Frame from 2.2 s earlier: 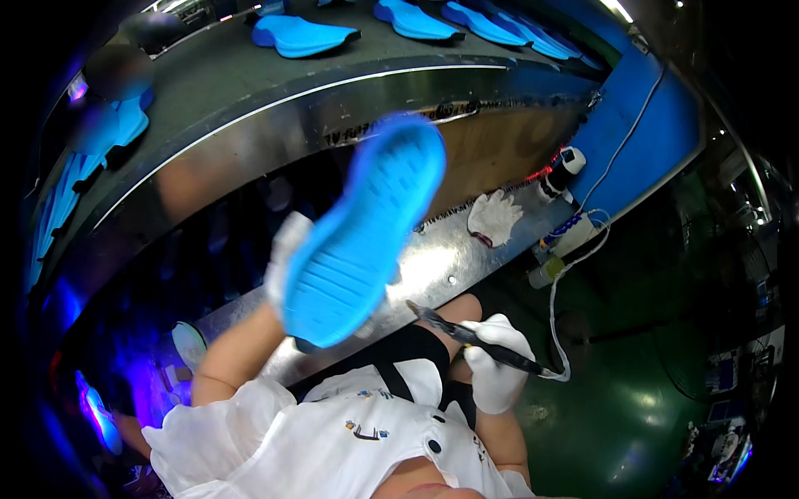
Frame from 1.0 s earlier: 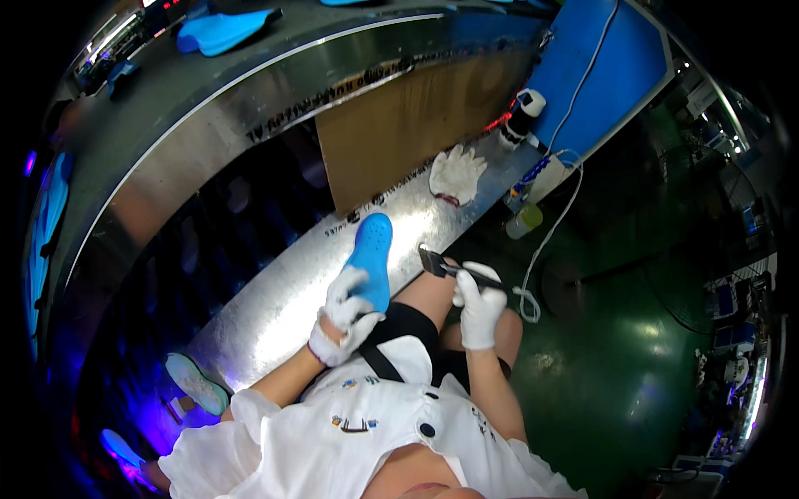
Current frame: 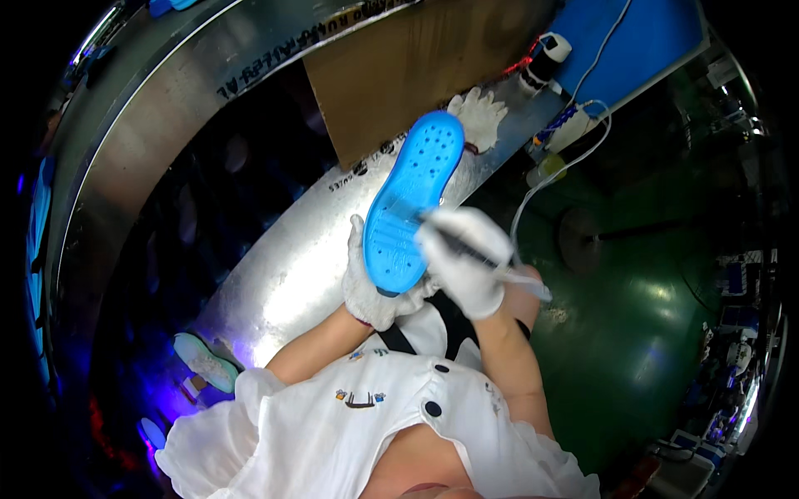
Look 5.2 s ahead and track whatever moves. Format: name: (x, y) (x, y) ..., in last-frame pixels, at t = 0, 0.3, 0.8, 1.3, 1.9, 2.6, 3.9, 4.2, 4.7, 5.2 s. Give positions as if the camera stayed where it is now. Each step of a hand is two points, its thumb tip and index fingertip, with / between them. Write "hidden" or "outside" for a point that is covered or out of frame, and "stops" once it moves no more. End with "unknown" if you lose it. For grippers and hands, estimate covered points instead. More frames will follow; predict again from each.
black glue brush with tube: (456, 241) (443, 269) (384, 296) (400, 281) (406, 303) (429, 291) (488, 297) (447, 287) (442, 281) (485, 244)
blue shoe sole: (411, 202) (408, 199) (398, 180) (399, 185) (434, 231) (428, 228) (283, 109) (127, 44) stops
left hand: (349, 217)/(425, 226) (341, 215)/(413, 209) (327, 209)/(413, 207) (327, 211)/(412, 203) (360, 194)/(416, 208) (382, 224)/(404, 202) (152, 177)/(306, 96) (184, 185)/(238, 121) (53, 216)/(51, 187) (384, 279)/(374, 277)
right hand: (419, 236)/(427, 226) (407, 270)/(411, 253) (378, 294)/(381, 280) (391, 279)/(394, 272) (409, 317)/(395, 308) (436, 305)/(420, 288) (465, 305)/(479, 280) (428, 291)/(440, 276) (420, 287)/(428, 265) (478, 245)/(486, 235)

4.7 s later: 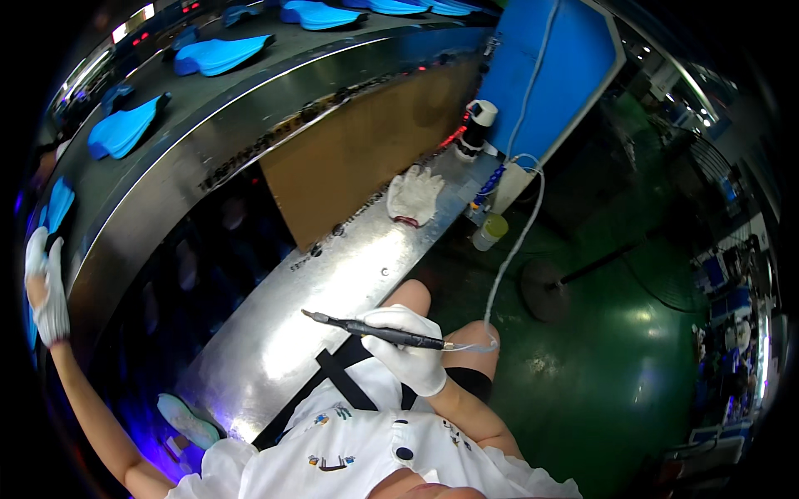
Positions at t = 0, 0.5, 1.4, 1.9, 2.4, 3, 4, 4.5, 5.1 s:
black glue brush with tube: (377, 332) (426, 302) (351, 325) (388, 295) (376, 331) (371, 335) (411, 322) (385, 304) (399, 316)
blue shoe sole: (56, 208) (341, 285) (367, 264) (356, 260) (372, 258) (406, 295) (390, 265) (392, 246) (95, 127)
left hand: (57, 257)/(56, 229) (344, 343)/(334, 341) (325, 283)/(369, 280) (308, 276)/(369, 282) (314, 256)/(371, 258) (354, 262)/(376, 275) (330, 237)/(369, 250) (310, 255)/(373, 252) (74, 192)/(65, 157)
right hand: (360, 338)/(363, 319) (420, 304)/(427, 294) (348, 319)/(349, 310) (376, 298)/(378, 288) (356, 336)/(359, 320) (376, 347)/(365, 326) (415, 329)/(406, 313) (383, 306)/(376, 297) (381, 324)/(388, 307)

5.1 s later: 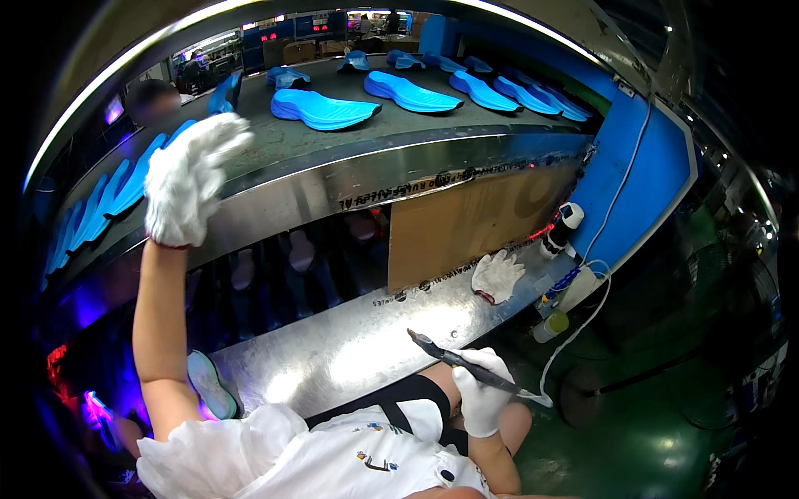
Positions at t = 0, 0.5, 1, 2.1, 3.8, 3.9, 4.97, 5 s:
black glue brush with tube: (468, 366) (449, 427) (486, 357) (420, 354) (426, 378) (437, 372) (423, 382) (425, 384)
blue shoe sole: hidden (218, 165) (416, 334) (444, 306) (440, 307) (443, 311) stops
left hand: (224, 140)/(221, 105) (201, 207)/(198, 191) (395, 380)/(391, 365) (401, 306)/(454, 324) (385, 289)/(445, 303) (396, 288)/(456, 315) (405, 291)/(460, 322) (404, 291)/(460, 322)
right hand: (451, 368)/(462, 355) (452, 438)/(445, 433) (478, 354)/(483, 350) (419, 356)/(424, 343) (432, 359)/(441, 351) (422, 371)/(431, 360) (417, 384)/(423, 369) (418, 385)/(423, 369)

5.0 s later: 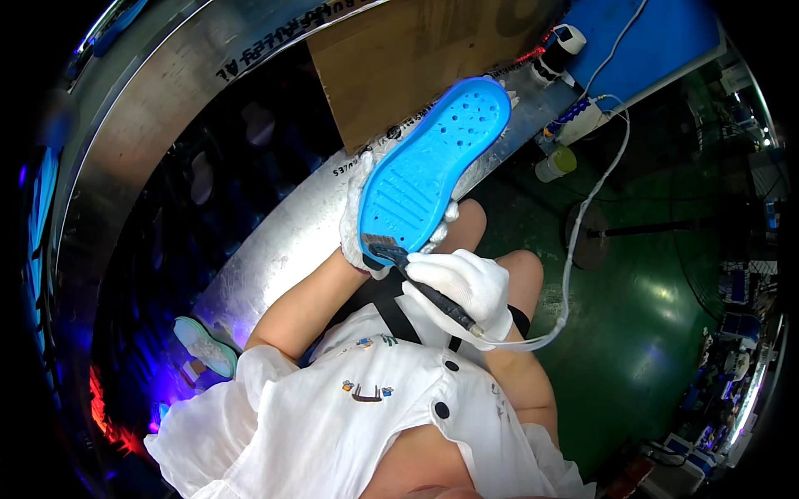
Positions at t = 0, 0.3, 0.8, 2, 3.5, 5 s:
black glue brush with tube: (422, 284) (422, 278) (416, 292) (445, 267) (492, 295) (474, 188)
blue shoe sole: (429, 170) (438, 171) (443, 184) (443, 207) (286, 68) (140, 20)
left hand: (363, 154)/(450, 179) (367, 156)/(454, 176) (371, 155)/(450, 171) (403, 168)/(419, 174) (143, 123)/(312, 39) unknown
right hand: (413, 286)/(414, 267) (411, 279)/(415, 264) (413, 297)/(409, 279) (443, 278)/(435, 261) (467, 301)/(485, 282) (464, 192)/(461, 175)

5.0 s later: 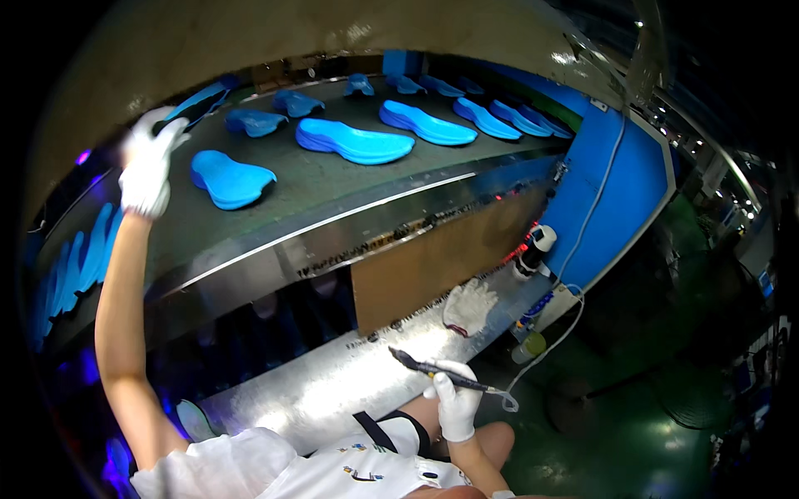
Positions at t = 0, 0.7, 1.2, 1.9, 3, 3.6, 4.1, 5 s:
black glue brush with tube: (443, 373) (441, 360) (436, 363) (446, 384) (433, 411) (441, 419) (434, 433) (473, 406)
blue shoe sole: (196, 102) (407, 359) (419, 355) (427, 355) (437, 336) (451, 366) (455, 376) (451, 358)
left hand: (176, 121)/(176, 111) (383, 387)/(379, 378) (388, 360)/(423, 370) (381, 358)/(432, 365) (395, 328)/(453, 346) (413, 331)/(445, 345) (432, 336)/(441, 346) (431, 328)/(443, 332)
right hand: (436, 375)/(436, 364) (435, 355)/(434, 362) (425, 360)/(433, 359) (429, 380)/(436, 371) (427, 413)/(435, 399) (435, 424)/(430, 409) (432, 437)/(428, 425) (476, 418)/(467, 400)

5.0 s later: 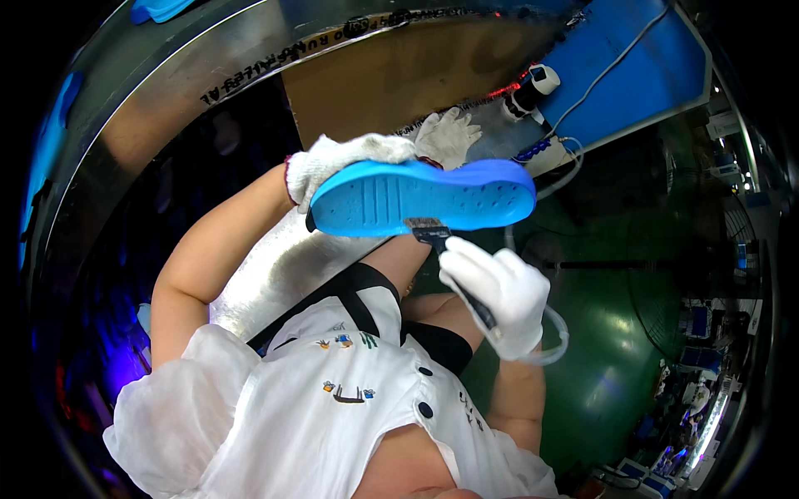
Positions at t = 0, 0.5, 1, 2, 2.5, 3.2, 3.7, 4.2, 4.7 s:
black glue brush with tube: (452, 269) (438, 236) (429, 271) (451, 242) (375, 232) (363, 262) (358, 280) (366, 260) (384, 251)
blue shoe sole: (422, 198) (418, 170) hidden hidden hidden hidden hidden hidden hidden
blue shoe sole: hidden hidden hidden (362, 215) (362, 204) (372, 187) (367, 174) (377, 183) (373, 177)
left hand: (395, 155)/(411, 163) (364, 152)/(415, 168) unknown
right hand: (454, 286)/(444, 261) (421, 237)/(426, 221) (418, 282)/(430, 260) (448, 240)/(452, 233) (363, 230)/(371, 227) (362, 252)/(366, 237) (352, 270)/(358, 257) (357, 254)/(362, 242) (364, 261)/(372, 248)

